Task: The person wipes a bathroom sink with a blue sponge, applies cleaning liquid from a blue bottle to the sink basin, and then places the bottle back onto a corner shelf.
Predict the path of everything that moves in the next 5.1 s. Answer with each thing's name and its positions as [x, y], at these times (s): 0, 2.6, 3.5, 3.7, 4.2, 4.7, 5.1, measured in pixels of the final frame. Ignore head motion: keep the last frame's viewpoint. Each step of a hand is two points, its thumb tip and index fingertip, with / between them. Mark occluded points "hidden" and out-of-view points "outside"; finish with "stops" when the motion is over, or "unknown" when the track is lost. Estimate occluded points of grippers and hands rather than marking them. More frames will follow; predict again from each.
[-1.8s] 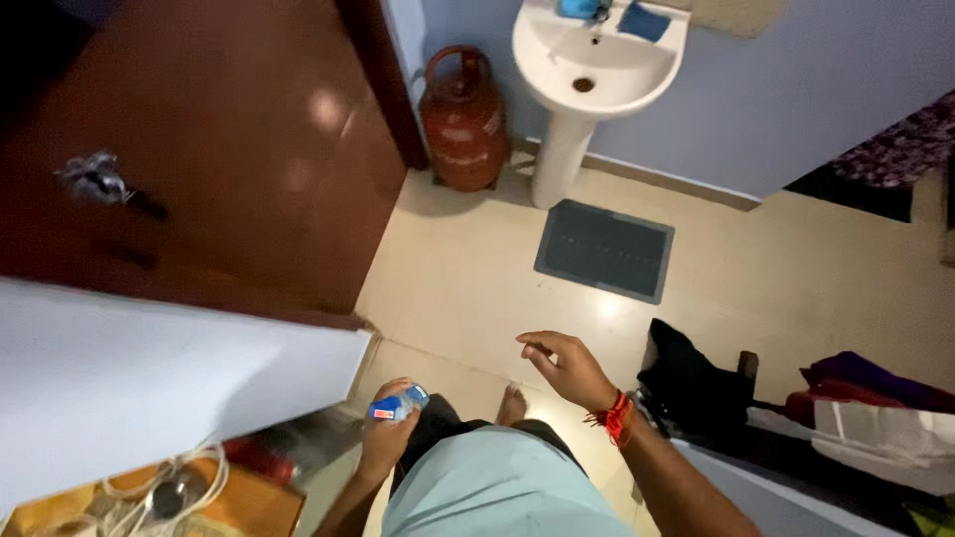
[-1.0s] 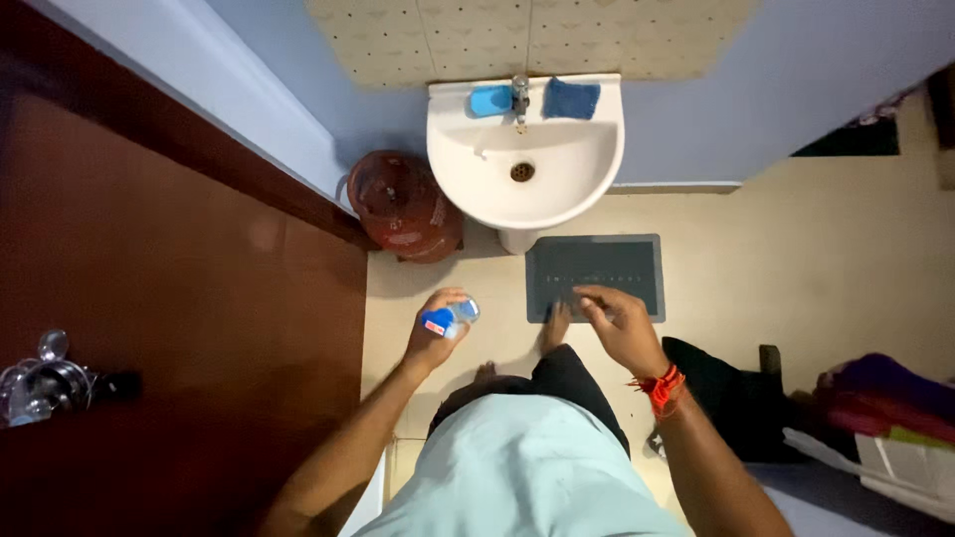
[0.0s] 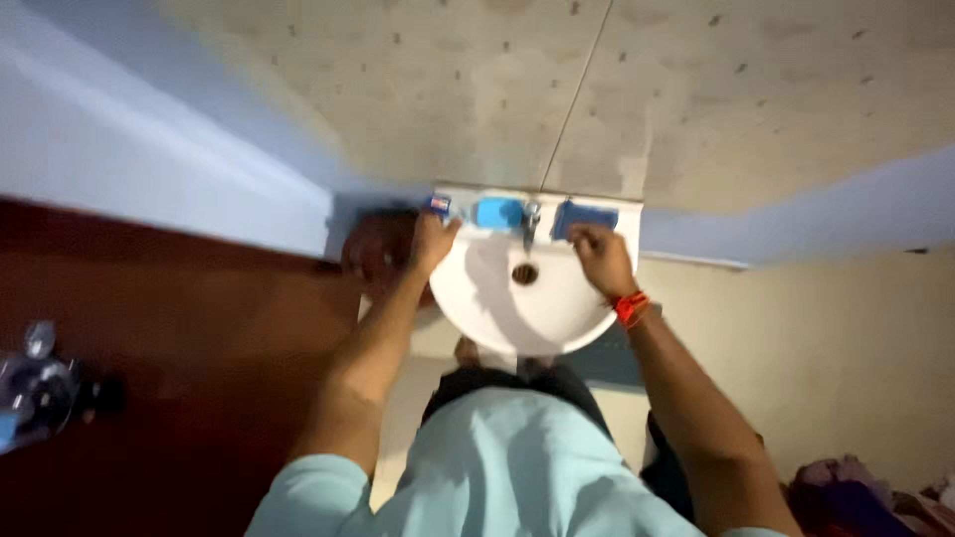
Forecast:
clear spray bottle with blue nozzle: [445, 209] outside outside outside outside outside hidden
left hand: [460, 219]/[446, 209] outside outside outside outside outside [439, 270]/[434, 232]
right hand: [578, 236]/[570, 228] [330, 232]/[314, 221] [359, 188]/[345, 176] [362, 194]/[347, 179] [371, 195]/[354, 182] [389, 189]/[372, 174] [530, 202]/[524, 185]

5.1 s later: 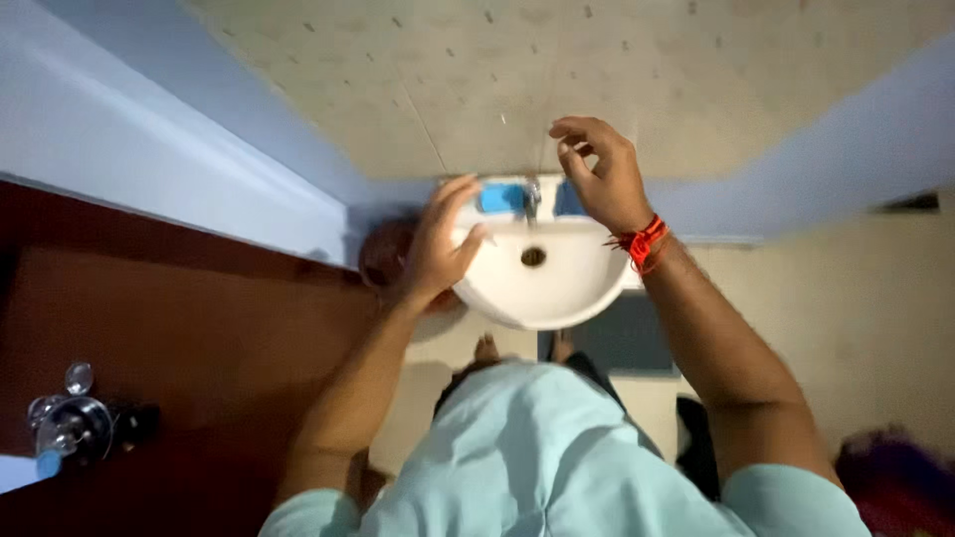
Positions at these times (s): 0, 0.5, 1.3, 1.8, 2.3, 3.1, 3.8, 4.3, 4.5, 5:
light blue soap dish: [501, 198] [501, 198] [493, 194] [480, 236] [516, 260] [518, 264] [504, 259] [481, 264] stops
left hand: [480, 226]/[472, 188] [524, 236]/[526, 221] [482, 209]/[481, 213] [467, 255]/[465, 261] [506, 269]/[504, 277] [505, 275]/[502, 275] [491, 270]/[489, 270] [467, 276]/[465, 272] [462, 280]/[459, 273] [468, 275]/[466, 269]
right hand: [563, 147]/[557, 130] [613, 211]/[609, 200] [558, 227]/[553, 221] [497, 229]/[497, 217] [542, 240]/[540, 250] [528, 188]/[517, 164] [546, 231]/[536, 239] [528, 231]/[510, 237] [535, 224]/[523, 230] [552, 229]/[548, 243]

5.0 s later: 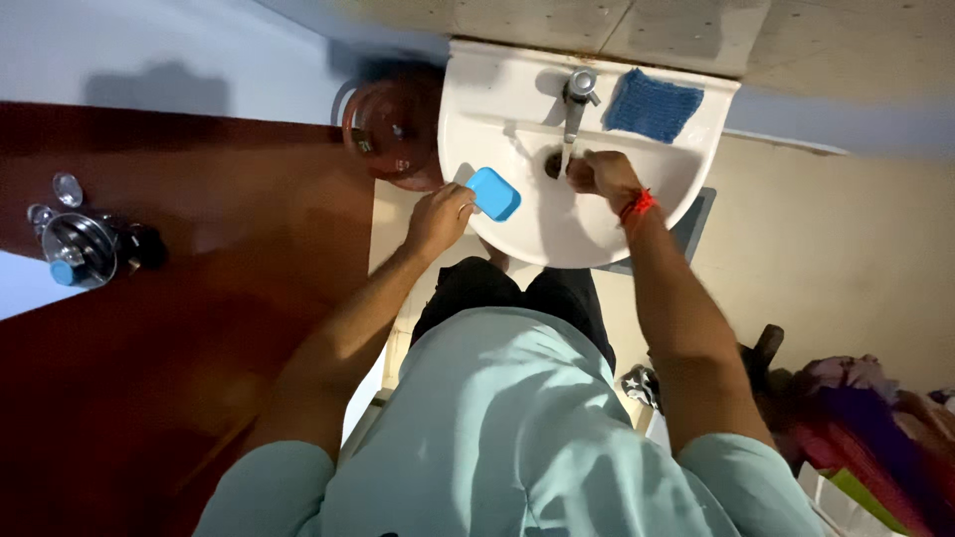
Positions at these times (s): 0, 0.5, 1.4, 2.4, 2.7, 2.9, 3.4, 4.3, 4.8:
light blue soap dish: [492, 194] [515, 199] [490, 197] [532, 165] [517, 136] [473, 118] [486, 81] stops
dark blue scrub sponge: [652, 106] [652, 106] [652, 106] [652, 106] [652, 106] [652, 106] [652, 106] [656, 107] [583, 164]
left hand: [472, 205]/[471, 196] [490, 210]/[488, 202] [468, 216]/[464, 207] [502, 192]/[497, 184] [485, 166]/[478, 160] [453, 145]/[443, 137] [473, 109]/[466, 84] [641, 123]/[645, 121] [572, 194]/[573, 179]
right hand: [589, 155]/[580, 172] [609, 163]/[600, 181] [590, 158]/[587, 150] [573, 133]/[572, 121] [570, 132]/[570, 126] [576, 122]/[579, 107] [586, 151]/[577, 152] [584, 175]/[580, 159] [585, 164]/[585, 142]

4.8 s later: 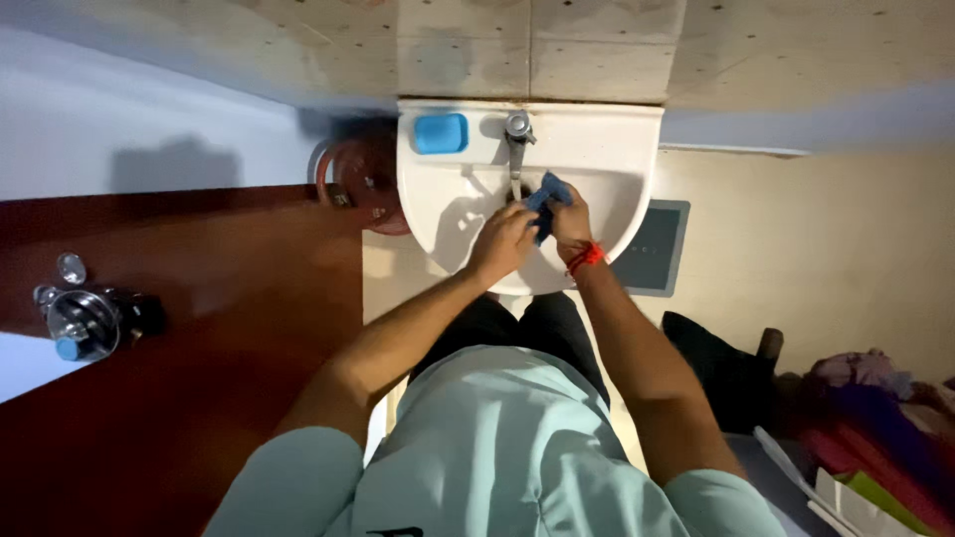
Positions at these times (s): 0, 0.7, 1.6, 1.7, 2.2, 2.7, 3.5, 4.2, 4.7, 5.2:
light blue soap dish: [440, 133] [440, 133] [465, 139] [465, 137] [443, 177] [437, 193] [499, 223] [591, 160] [584, 157] [582, 152]
dark blue scrub sponge: [545, 201] [554, 203] [599, 159] [628, 133] [535, 211] [518, 206] [513, 157] [587, 236] [544, 251] [393, 155]
left hand: [535, 230]/[534, 216] [501, 164]/[504, 136] [460, 159]/[459, 118] [469, 163]/[457, 119] [456, 198]/[431, 159] [448, 214]/[422, 174] [487, 243]/[490, 204] [576, 177]/[585, 146] [580, 189]/[580, 147] [394, 224]/[385, 209]
right hand: [549, 201]/[547, 181] [557, 198]/[563, 191] [615, 168]/[599, 151] [644, 156]/[627, 129] [536, 205]/[535, 196] [517, 205]/[520, 196] [514, 164]/[518, 167] [591, 228]/[595, 217] [547, 243]/[545, 230] [410, 155]/[395, 159]

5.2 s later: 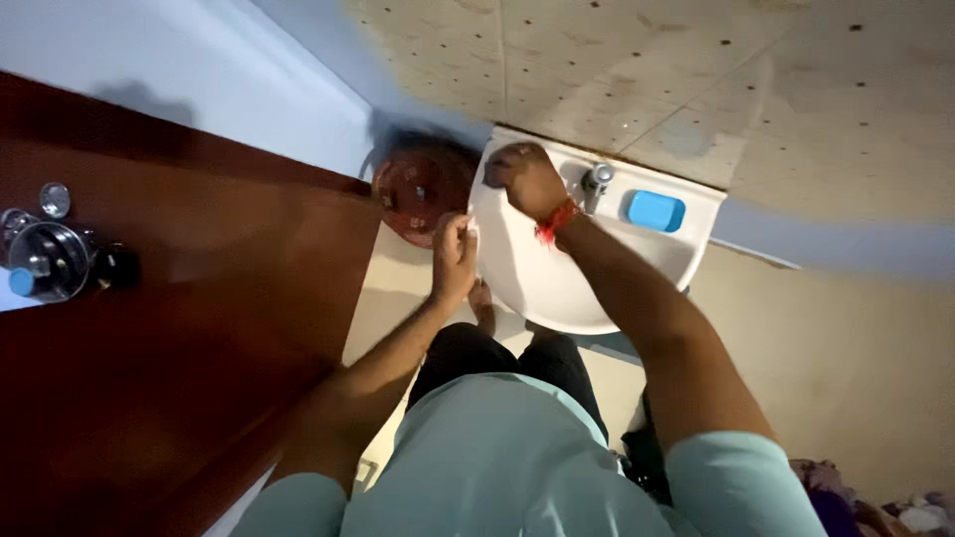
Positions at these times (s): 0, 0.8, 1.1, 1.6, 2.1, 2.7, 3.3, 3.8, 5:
light blue soap dish: [655, 210] [655, 210] [655, 210] [655, 210] [655, 210] [655, 210] [655, 210] [638, 225] [630, 237]
dark blue scrub sponge: [494, 172] [538, 206] [491, 158] [526, 221] [553, 186] [615, 250] [599, 289] [623, 283] [653, 219]
left hand: [473, 235]/[469, 218] [495, 241]/[493, 224] [484, 241]/[482, 224] [489, 237]/[486, 221] [484, 238]/[485, 226] [548, 243]/[554, 225] [639, 236]/[650, 223] [621, 240]/[617, 236] [604, 249]/[603, 250]
right hand: [506, 176]/[490, 175] [547, 208]/[536, 211] [496, 166]/[486, 160] [528, 222]/[519, 223] [535, 211]/[532, 204] [621, 263]/[619, 245] [607, 280]/[612, 267] [632, 283]/[636, 274] [662, 239]/[664, 223]

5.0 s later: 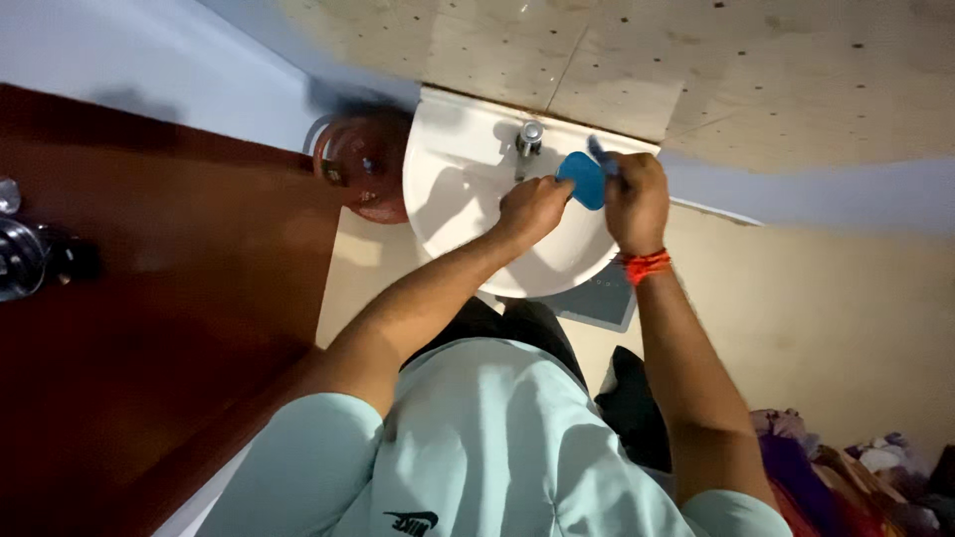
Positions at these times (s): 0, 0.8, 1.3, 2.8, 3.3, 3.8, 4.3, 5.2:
light blue soap dish: [583, 180] [566, 178] [623, 203] outside hidden hidden hidden hidden
dark blue scrub sponge: [601, 155] [572, 165] [635, 192] outside hidden hidden hidden hidden
left hand: [559, 195]/[559, 197] [557, 191]/[558, 180] [542, 198]/[540, 171] [567, 208]/[571, 187] [520, 180]/[526, 168] [423, 57]/[422, 23] unknown
right hand: [612, 176]/[613, 159] [571, 200]/[575, 169] [621, 227]/[632, 187] outside [618, 149]/[613, 137] unknown

